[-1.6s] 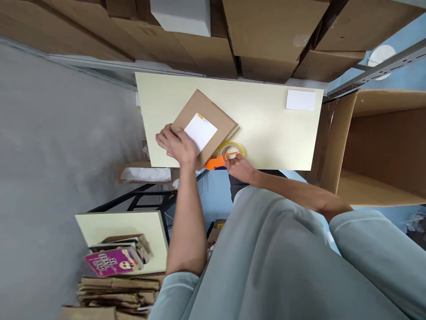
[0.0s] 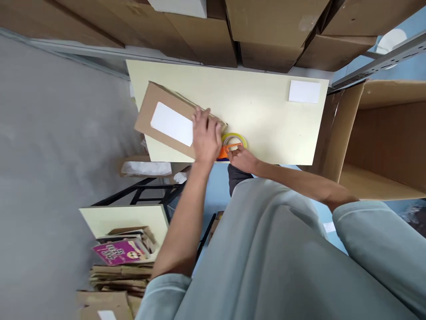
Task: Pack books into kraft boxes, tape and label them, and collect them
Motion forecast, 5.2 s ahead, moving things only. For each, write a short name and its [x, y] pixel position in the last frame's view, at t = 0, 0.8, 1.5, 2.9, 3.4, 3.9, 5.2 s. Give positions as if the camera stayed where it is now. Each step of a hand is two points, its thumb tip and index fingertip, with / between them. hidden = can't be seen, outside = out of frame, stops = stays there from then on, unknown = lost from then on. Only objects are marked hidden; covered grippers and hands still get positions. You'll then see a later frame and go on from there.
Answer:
small kraft box with white label: [178, 122] [184, 123] [182, 124] [184, 123] [184, 124] [187, 120] [211, 138]
orange and blue tape dispenser: [231, 148] [260, 117] [255, 104] outside stops
left hand: [221, 123]/[217, 122] [236, 143]/[229, 134] [224, 139]/[230, 136] [217, 140]/[206, 124] [221, 139]/[208, 124] [209, 127]/[205, 118] [178, 133]/[185, 125]
right hand: [235, 156]/[230, 154] [262, 131]/[264, 125] [240, 114]/[243, 116] [231, 95]/[228, 83] [226, 132]/[223, 127] unknown

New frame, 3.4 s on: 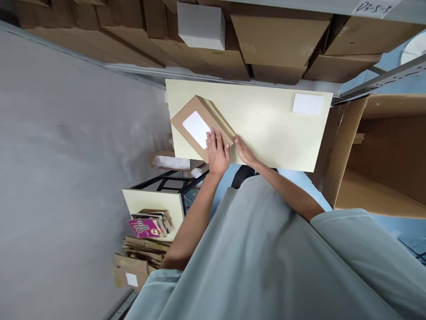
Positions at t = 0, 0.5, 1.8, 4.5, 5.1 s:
small kraft box with white label: [201, 129] [204, 126] [225, 140] [233, 135] [220, 120]
left hand: [228, 143]/[219, 130] [219, 133]/[217, 126] [195, 137]/[202, 130] [199, 130]/[206, 123] [206, 114]/[195, 99]

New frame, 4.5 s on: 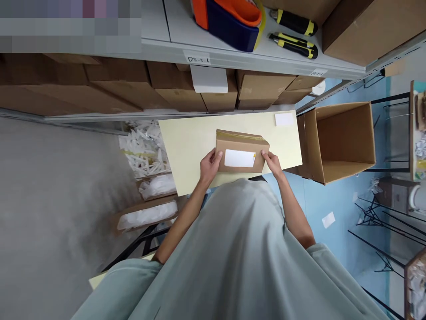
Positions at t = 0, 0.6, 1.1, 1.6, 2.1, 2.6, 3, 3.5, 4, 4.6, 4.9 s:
small kraft box with white label: [241, 152] [229, 143] stops
white adhesive label: hidden [286, 117] [281, 118] [285, 118] [283, 117] [280, 116] [277, 115] [283, 131] [267, 144] [247, 148] [244, 153]
left hand: [221, 154]/[219, 148] [226, 139]/[213, 130] [273, 125]/[273, 124] [276, 120]/[276, 122] unknown
right hand: [262, 151]/[259, 153] [267, 131]/[264, 131] [287, 123]/[285, 122] [290, 121]/[286, 123] [281, 120]/[276, 115] [276, 121]/[270, 114] [275, 120]/[270, 113] [275, 121]/[273, 120] [263, 155]/[264, 159] [240, 164]/[245, 169] [236, 170]/[243, 174]

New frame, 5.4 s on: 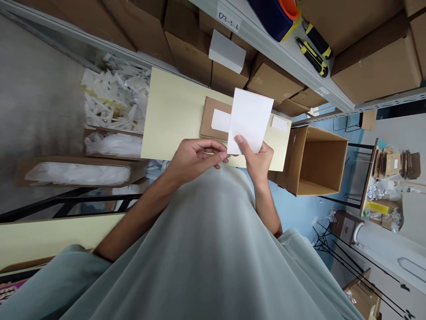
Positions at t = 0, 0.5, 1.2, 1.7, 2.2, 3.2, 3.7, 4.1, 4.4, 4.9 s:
white adhesive label: [250, 121] [260, 122] [253, 140] [237, 146] [242, 151] [248, 136] [249, 140] [243, 142] [233, 132] [228, 125]
label backing paper: hidden hidden [251, 139] [145, 111] hidden hidden hidden hidden hidden hidden
left hand: [233, 154]/[225, 156] [259, 151]/[249, 154] [254, 151]/[252, 153] [154, 121]/[153, 123] unknown
right hand: [236, 134]/[236, 146] [254, 133]/[251, 134] [263, 148]/[261, 152] [253, 155]/[252, 157] [250, 158]/[249, 160] [263, 151]/[257, 149] [259, 142]/[257, 147] [252, 142]/[252, 147] [247, 137]/[248, 140] [243, 128]/[244, 131]

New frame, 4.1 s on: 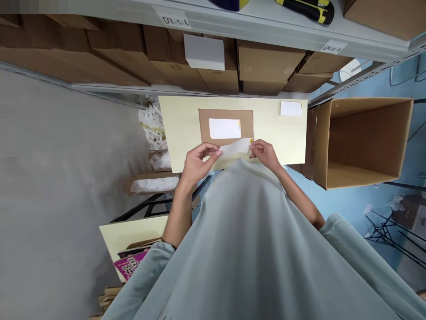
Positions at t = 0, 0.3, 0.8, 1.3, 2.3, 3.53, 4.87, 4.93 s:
white adhesive label: [235, 148] [227, 137] [226, 129] [225, 129] [225, 129] [226, 129] [225, 125] [225, 121]
left hand: [222, 151]/[218, 152] [210, 138]/[208, 139] [210, 126]/[209, 126] [210, 127]/[209, 128] [211, 129]/[210, 129] [220, 133]/[218, 118] [210, 147]/[200, 133] [206, 146]/[201, 135]
right hand: [247, 145]/[251, 149] [243, 139]/[246, 142] [242, 128]/[243, 131] [241, 129]/[242, 132] [243, 131]/[241, 133] [235, 132]/[237, 118] [244, 146]/[247, 139] [247, 145]/[249, 140]

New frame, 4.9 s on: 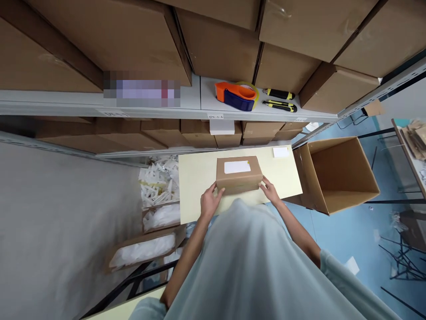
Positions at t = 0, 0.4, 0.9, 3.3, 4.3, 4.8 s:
small kraft box with white label: [239, 174] [252, 191] [279, 177] [311, 171] hidden hidden
white adhesive label: [237, 166] [256, 166] [280, 165] hidden hidden hidden
left hand: [223, 188]/[218, 180] [237, 189]/[233, 187] [269, 179]/[259, 178] [319, 178]/[319, 179] outside outside
right hand: [258, 182]/[256, 178] [273, 189]/[269, 192] [300, 178]/[294, 178] [313, 173]/[310, 173] outside outside

